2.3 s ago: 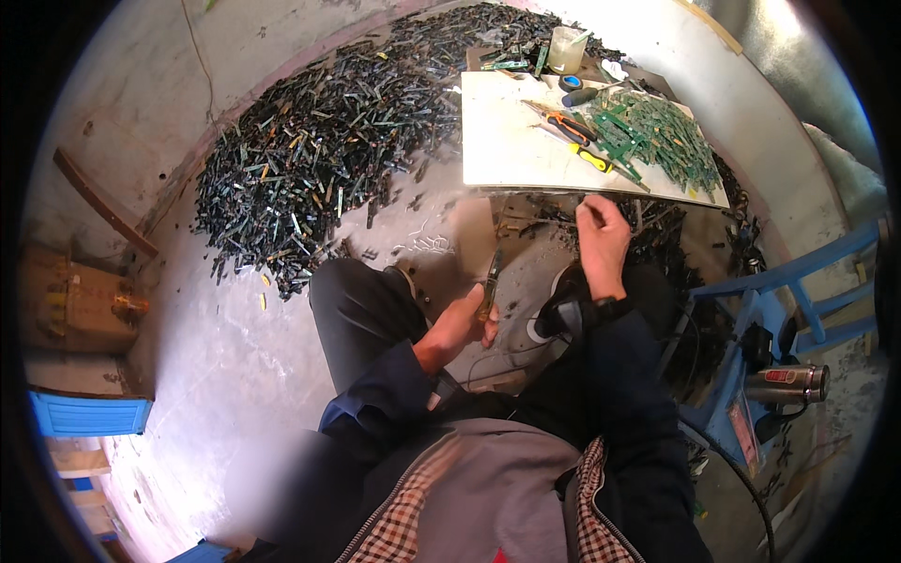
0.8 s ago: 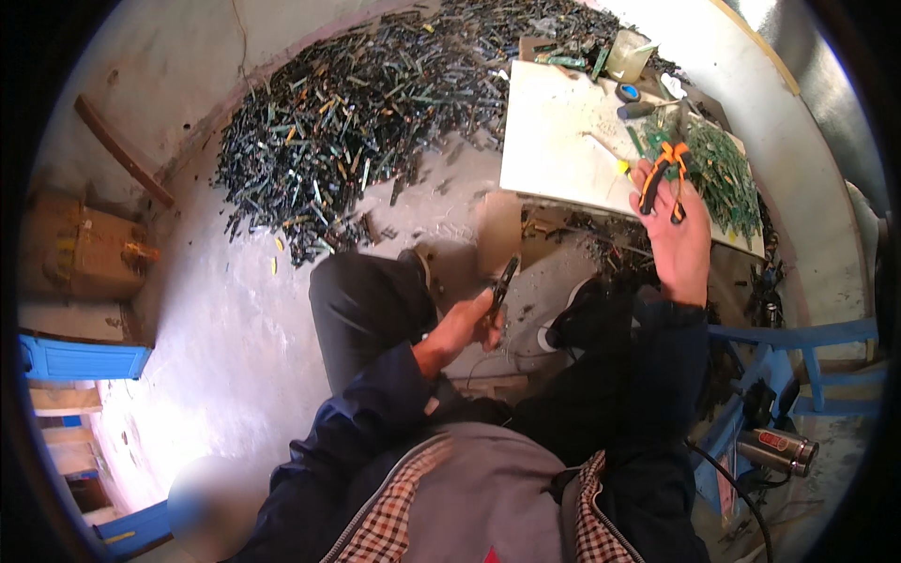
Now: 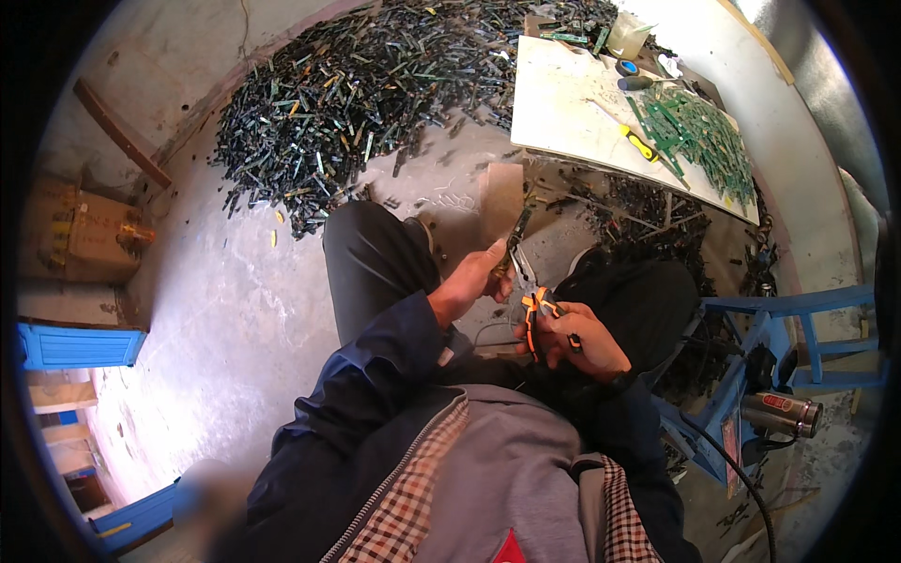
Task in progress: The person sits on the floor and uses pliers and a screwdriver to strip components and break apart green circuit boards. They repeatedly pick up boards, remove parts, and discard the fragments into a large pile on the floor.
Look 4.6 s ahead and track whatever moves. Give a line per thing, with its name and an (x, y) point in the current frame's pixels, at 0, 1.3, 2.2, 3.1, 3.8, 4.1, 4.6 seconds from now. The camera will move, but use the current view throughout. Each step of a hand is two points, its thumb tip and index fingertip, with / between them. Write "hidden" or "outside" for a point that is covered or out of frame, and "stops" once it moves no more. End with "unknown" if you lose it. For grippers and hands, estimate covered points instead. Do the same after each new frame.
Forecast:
left hand: (501, 240)/(511, 276) (505, 245)/(511, 286) (499, 241)/(503, 280) (491, 235)/(495, 279) (497, 229)/(501, 272) (492, 234)/(494, 276) (490, 232)/(489, 273)
right hand: (552, 319)/(532, 320) (539, 306)/(518, 308) (531, 310)/(537, 300) (531, 310)/(520, 302) (545, 306)/(518, 308) (527, 310)/(522, 300) (530, 307)/(522, 300)

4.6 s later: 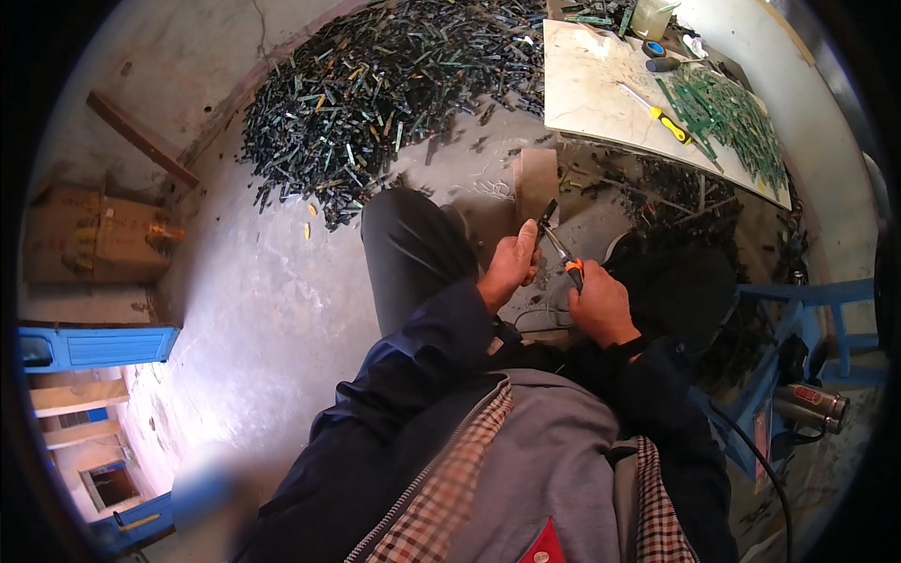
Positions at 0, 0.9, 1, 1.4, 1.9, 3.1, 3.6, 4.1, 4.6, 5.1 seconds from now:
orange and black needle-nose pliers: (573, 266) (572, 265) (570, 263) (572, 262) (573, 257) (567, 270) (573, 267) (566, 267) (573, 263) (573, 243)
narrow dark circuit board strip: (543, 224) (541, 221) (540, 218) (541, 221) (541, 213) (542, 199) (540, 204) (541, 200) (541, 204) (532, 207)
left hand: (527, 217)/(527, 259) (526, 217)/(530, 261) (523, 216)/(528, 259) (526, 217)/(526, 258) (525, 213)/(529, 256) (518, 199)/(534, 244) stops
right hand: (568, 293)/(560, 286) (563, 293)/(560, 282) (566, 291)/(557, 286) (565, 296)/(554, 294) (567, 290)/(559, 284) (561, 284)/(548, 281) (582, 286)/(561, 291) (574, 285)/(555, 287) (581, 285)/(563, 286) (577, 265)/(587, 245)

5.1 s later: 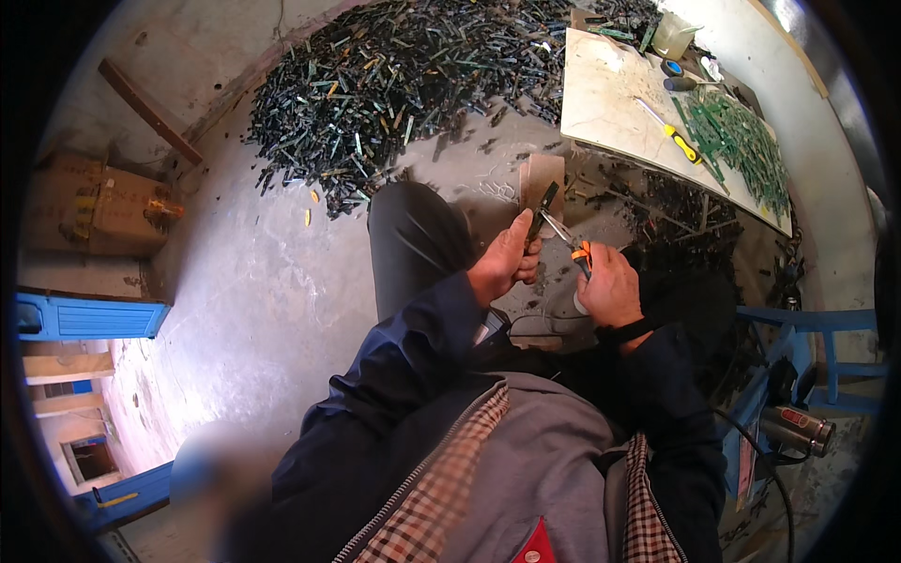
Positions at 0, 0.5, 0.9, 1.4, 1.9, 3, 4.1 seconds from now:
orange and black needle-nose pliers: (579, 252) (586, 260) (581, 254) (578, 271) (607, 246) (560, 275) (563, 275)
right hand: (581, 274)/(592, 254) (593, 283)/(588, 277) (584, 279)/(588, 265) (586, 294)/(566, 293) (609, 269)/(602, 266) (571, 288)/(540, 295) (573, 295)/(546, 298)

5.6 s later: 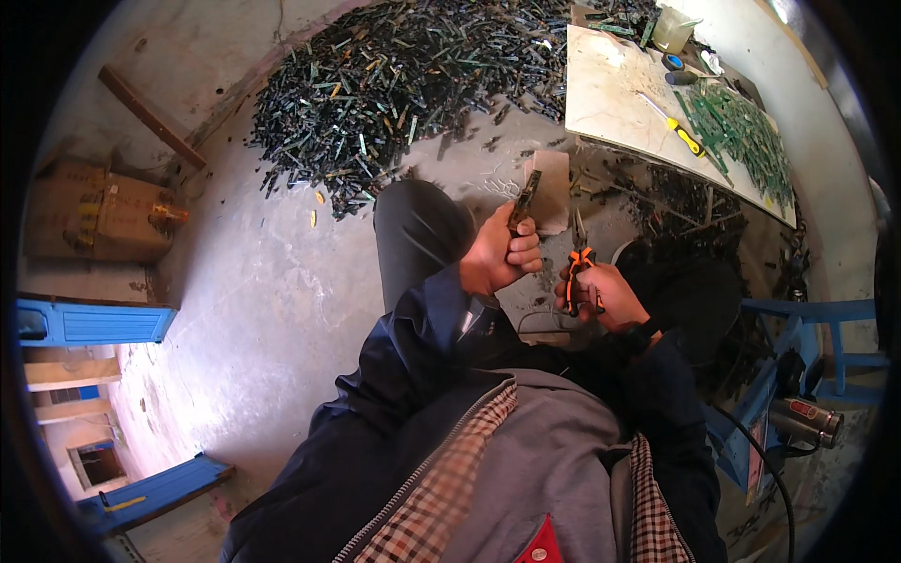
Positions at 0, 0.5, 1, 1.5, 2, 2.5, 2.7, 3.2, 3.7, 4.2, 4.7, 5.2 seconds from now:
orange and black needle-nose pliers: (581, 259) (576, 262) (576, 261) (565, 269) stops
narrow dark circuit board strip: (524, 201) (517, 196) (516, 197) (523, 202) (537, 206) (541, 211) (540, 213) (539, 215) (541, 216) (537, 218) (541, 216) (536, 221)
left hand: (514, 201)/(518, 230) (508, 196)/(511, 226) (507, 197)/(511, 228) (511, 202)/(518, 236) (520, 206)/(526, 248) (526, 210)/(528, 253) (527, 211)/(530, 252) (528, 210)/(534, 252) (530, 212)/(532, 255) (528, 216)/(532, 257) stops
right hand: (582, 277)/(565, 276) (575, 282)/(565, 283) (577, 280)/(564, 278) (573, 294)/(551, 290) (569, 286)/(547, 288) (567, 281)/(544, 288) (568, 281)/(546, 288) (572, 285)/(550, 292) (574, 283)/(554, 294) (572, 285)/(559, 296) (577, 285)/(556, 297) (570, 285)/(559, 299)

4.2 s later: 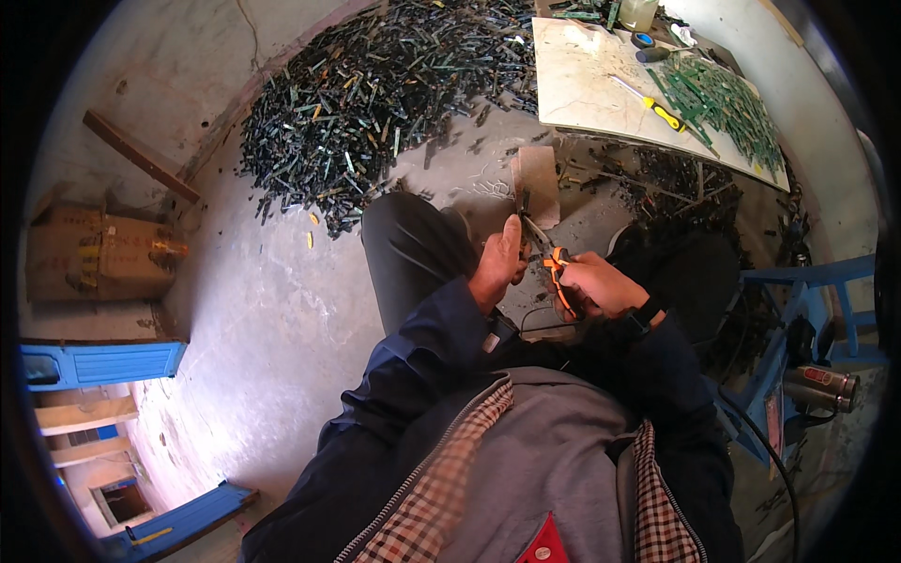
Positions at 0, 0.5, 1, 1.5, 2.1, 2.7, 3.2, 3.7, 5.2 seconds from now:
right hand: (564, 278)/(553, 291) (568, 277)/(548, 291) (562, 278)/(553, 293) (570, 284)/(557, 298) (561, 284)/(550, 296) (552, 276)/(548, 288) (560, 281)/(561, 281) (561, 274)/(562, 269) (561, 286)/(554, 289)

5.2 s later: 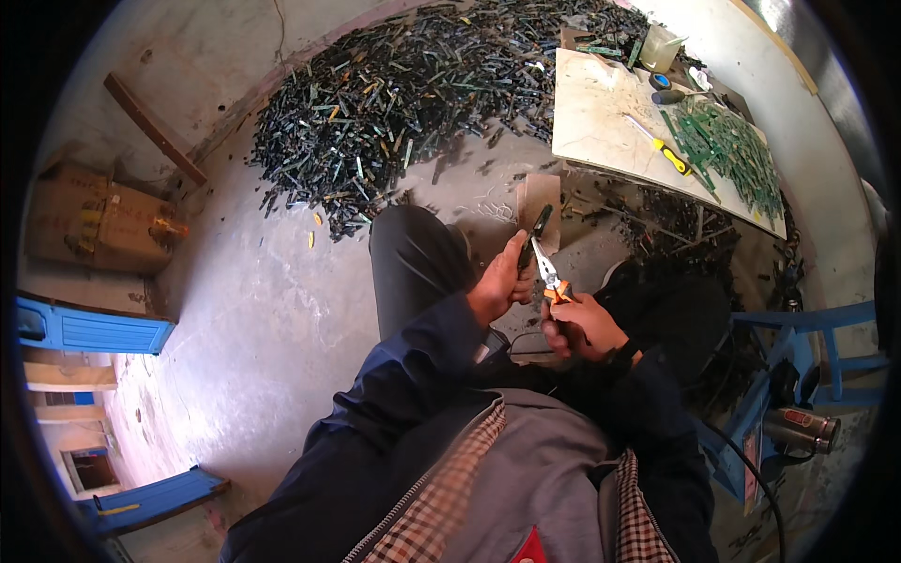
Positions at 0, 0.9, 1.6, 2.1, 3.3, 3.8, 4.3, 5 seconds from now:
orange and black needle-nose pliers: (556, 291) (568, 277) (560, 275) (563, 278) (566, 296) (578, 278) (560, 289) (561, 300)
narrow dark circuit board strip: (534, 235) (534, 236) (526, 235) (532, 232) (521, 264) (535, 244) stops
left hand: (522, 231)/(516, 275) (522, 232)/(520, 273) (512, 235)/(512, 273) (516, 232)/(515, 271) (503, 232)/(510, 263) (512, 247)/(516, 268) (513, 245)/(508, 270) (522, 238)/(509, 267)
right hand: (555, 313)/(548, 315) (558, 302)/(561, 294) (553, 306)/(556, 296) (561, 296)/(567, 282) (576, 316)/(581, 307) (583, 298)/(592, 283) (563, 306)/(571, 299) (558, 319)/(551, 323)

